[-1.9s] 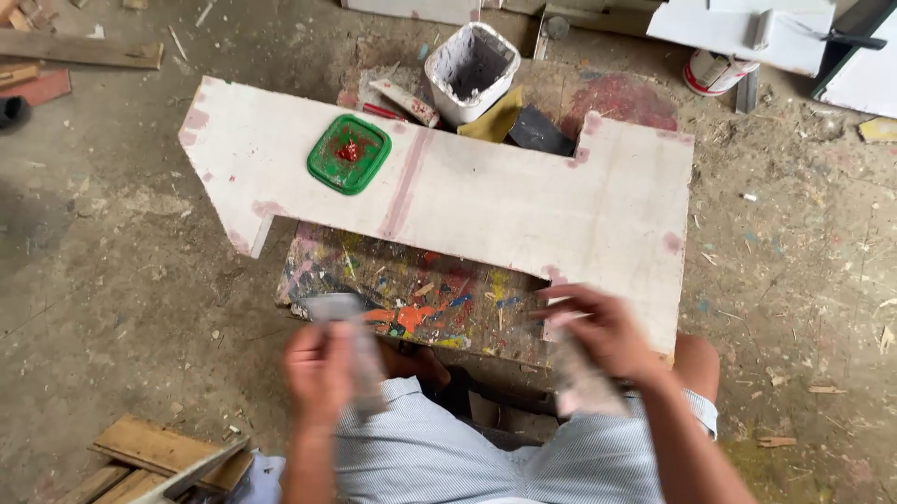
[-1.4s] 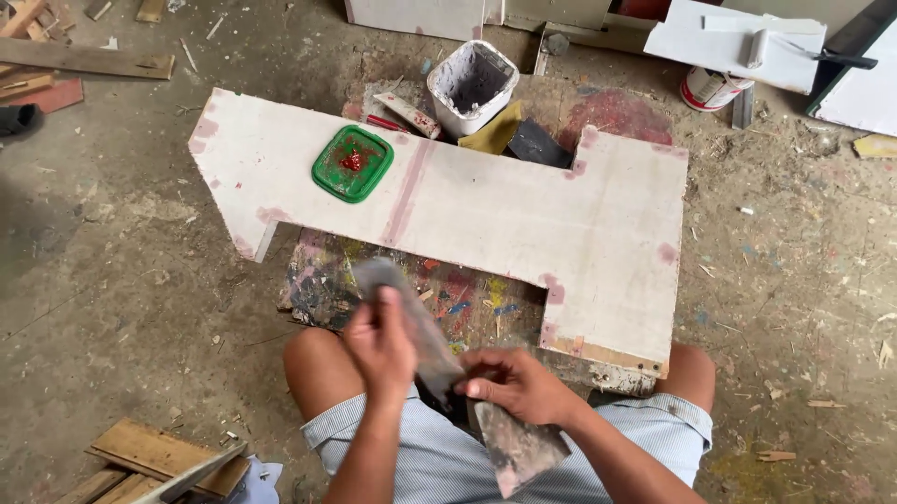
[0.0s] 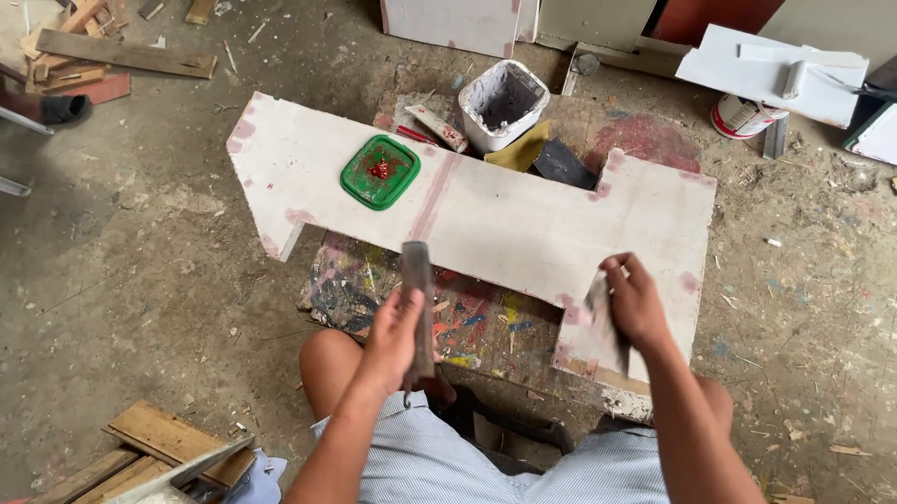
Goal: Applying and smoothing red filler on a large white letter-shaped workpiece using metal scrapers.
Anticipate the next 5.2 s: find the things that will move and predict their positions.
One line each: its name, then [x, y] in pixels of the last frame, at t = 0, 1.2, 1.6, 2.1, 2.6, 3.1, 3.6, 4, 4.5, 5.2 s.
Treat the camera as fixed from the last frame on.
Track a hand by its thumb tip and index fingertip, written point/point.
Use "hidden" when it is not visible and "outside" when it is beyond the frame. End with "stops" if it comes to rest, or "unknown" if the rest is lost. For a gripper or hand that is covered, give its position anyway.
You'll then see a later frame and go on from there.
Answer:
left hand: [414, 289]/[403, 293] [483, 87]/[484, 97] [485, 86]/[484, 94] [475, 85]/[473, 93] [474, 98]/[476, 101] [476, 90]/[480, 94] [487, 86]/[490, 92] [484, 93]/[488, 94] [494, 97]/[502, 95] [503, 89]/[505, 101]
right hand: [610, 261]/[601, 269] [608, 261]/[611, 284] [608, 262]/[612, 284] [607, 262]/[612, 284] [607, 263]/[612, 285] [606, 264]/[611, 285] [606, 264]/[611, 286] [606, 264]/[611, 287] [607, 266]/[612, 288] [612, 258]/[630, 284]

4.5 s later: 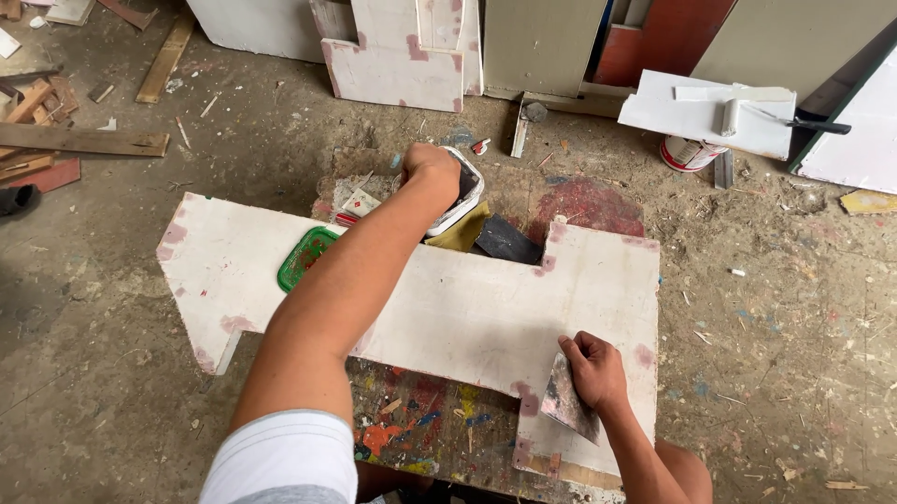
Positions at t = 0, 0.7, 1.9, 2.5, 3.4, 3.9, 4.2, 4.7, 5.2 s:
long narrow metal scraper: hidden hidden hidden [387, 158] outside [447, 501] [453, 484] [434, 490] [409, 412]
wide rectangular metal scraper: [568, 396] [571, 397] [572, 396] [572, 383] [587, 465] [574, 487] [580, 475] [579, 470] [564, 404]
left hand: [427, 182]/[437, 176] [431, 179]/[435, 190] [435, 169]/[439, 174] [342, 180]/[357, 182] outside outside/[418, 484] outside/[423, 457] outside/[412, 490] [404, 467]/[412, 437]
right hand: [562, 341]/[571, 363] [564, 338]/[585, 365] [566, 337]/[585, 363] [570, 321]/[574, 354] [591, 469]/[564, 458] outside [643, 498]/outside [599, 492]/[532, 478] [573, 431]/[564, 417]

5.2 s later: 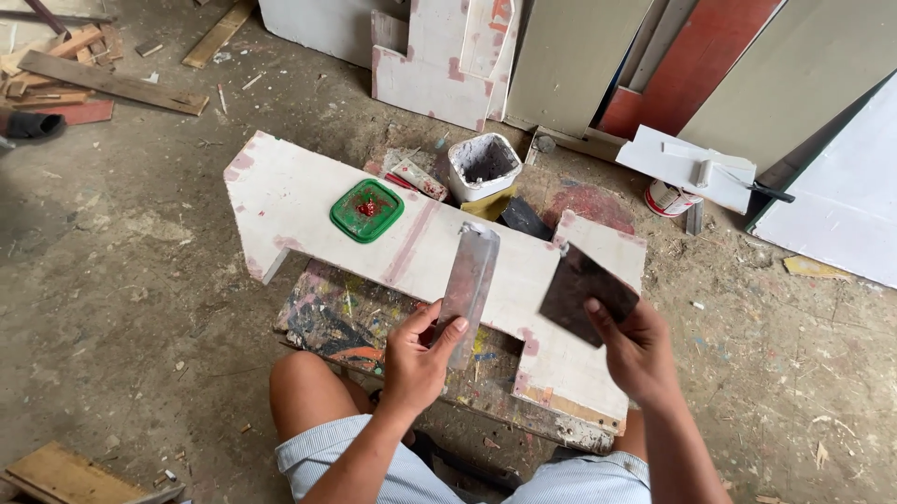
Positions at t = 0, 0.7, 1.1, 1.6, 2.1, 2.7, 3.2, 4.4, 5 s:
long narrow metal scraper: [467, 291] [495, 239] [468, 180] [443, 260] [487, 289] [465, 201] [475, 145] [435, 155] [446, 148]
wide rectangular metal scraper: [586, 295] [540, 261] [540, 224] [548, 279] [544, 312] [536, 212] [522, 175] [507, 184] [506, 172]
left hand: [461, 325]/[460, 318] [492, 261]/[495, 256] [474, 193]/[474, 193] [441, 269]/[439, 267] [495, 305]/[488, 299] [473, 227]/[464, 220] [475, 155]/[473, 154] [430, 162]/[435, 168] [441, 156]/[455, 168]
right hand: [591, 311]/[583, 309] [551, 258]/[540, 268] [537, 219]/[548, 224] [540, 258]/[541, 258] [538, 290]/[539, 289] [540, 194]/[540, 187] [525, 173]/[521, 153] [506, 155]/[507, 149] [519, 154]/[516, 152]

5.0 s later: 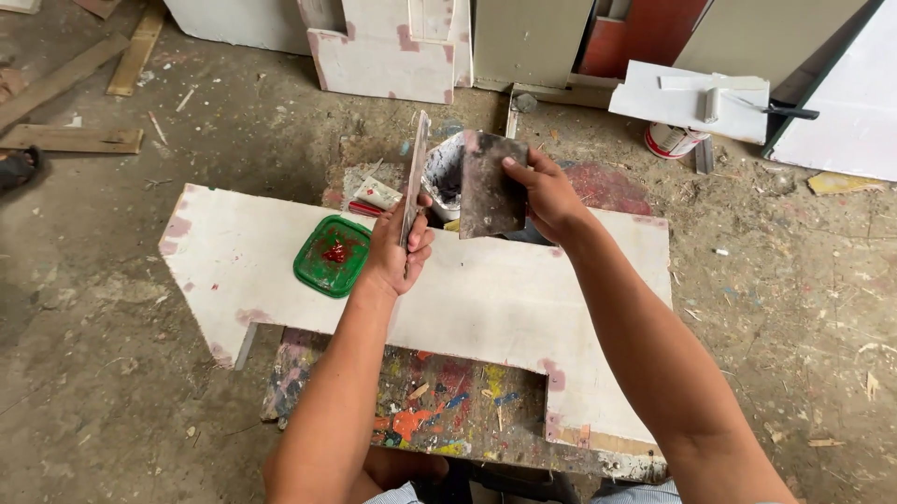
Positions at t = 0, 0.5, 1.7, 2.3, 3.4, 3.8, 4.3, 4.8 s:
long narrow metal scraper: [415, 179] [515, 330] [555, 384] [616, 417] [614, 441] [621, 461] [615, 456] [573, 441]
wide rectangular metal scraper: [493, 185] [570, 283] [660, 403] [677, 446] [671, 445] [670, 443] [667, 425] [751, 401]
left hand: [410, 191]/[430, 201] [505, 322]/[521, 349] [541, 410]/[548, 421] [615, 470]/[610, 408] outside/[587, 434] outside/[600, 449] outside/[596, 441] [560, 483]/[563, 423]
right hand: [505, 161]/[501, 157] [574, 228]/[553, 233] [696, 401]/[687, 389] [691, 434]/[706, 411] [687, 437]/[702, 415] [688, 434]/[703, 417] [689, 418]/[702, 399] [789, 424]/[816, 382]

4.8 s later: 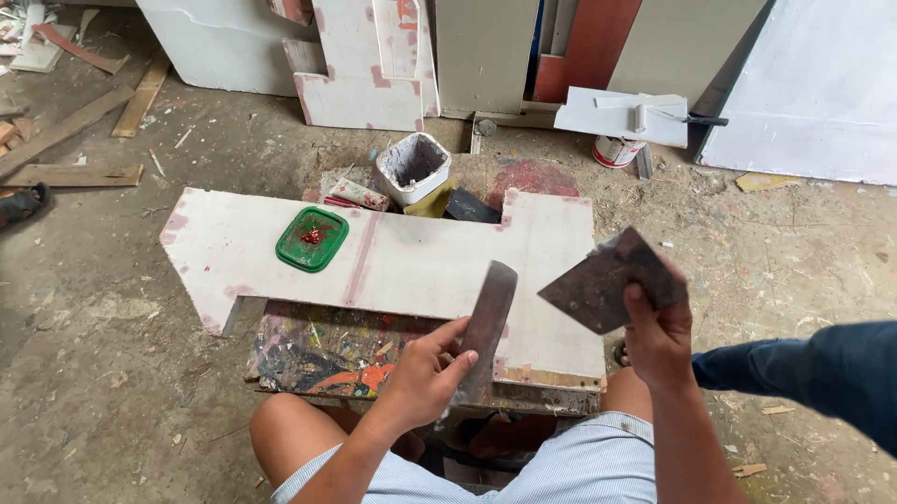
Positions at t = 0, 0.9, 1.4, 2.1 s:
long narrow metal scraper: [485, 326] [502, 316] [499, 323] [520, 356]
wide rectangular metal scraper: [610, 281] [555, 303] [560, 309] [613, 288]
left hand: [474, 354]/[479, 318] [505, 336]/[496, 303] [495, 341]/[493, 307] [481, 364]/[502, 333]
right hand: [635, 292]/[648, 259] [573, 336]/[538, 315] [579, 339]/[542, 320] [628, 286]/[634, 264]

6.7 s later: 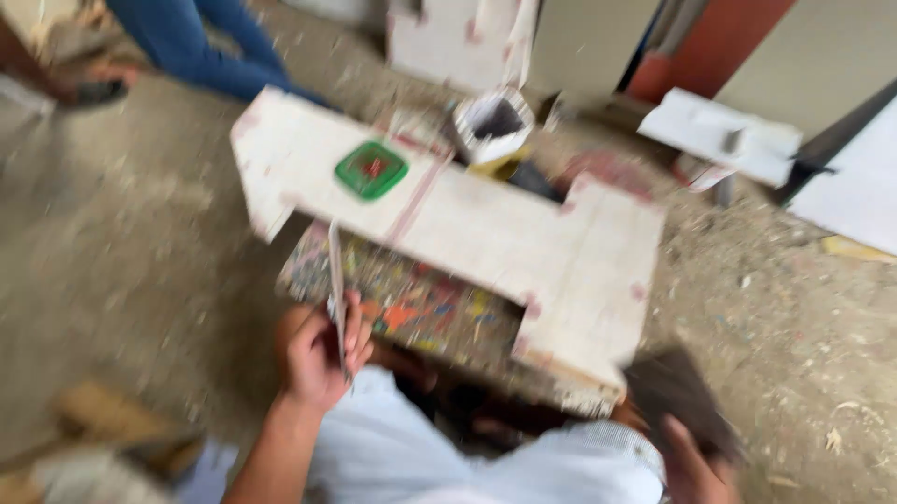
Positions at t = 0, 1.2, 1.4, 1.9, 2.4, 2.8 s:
long narrow metal scraper: [338, 298] [248, 337] [289, 311] [426, 292] [473, 298] [486, 304]
wide rectangular metal scraper: [680, 403] hidden hidden [594, 333] [581, 318] [563, 327]
left hand: [332, 304]/[356, 304] [250, 363]/[267, 338] [284, 332]/[287, 313] [401, 309]/[408, 287] [439, 316]/[448, 292] [442, 322]/[457, 301]
right hand: [662, 431]/[679, 417] [423, 385]/[436, 392] [451, 397]/[441, 383] [613, 343]/[618, 319] [594, 292]/[598, 280] [564, 300]/[556, 284]

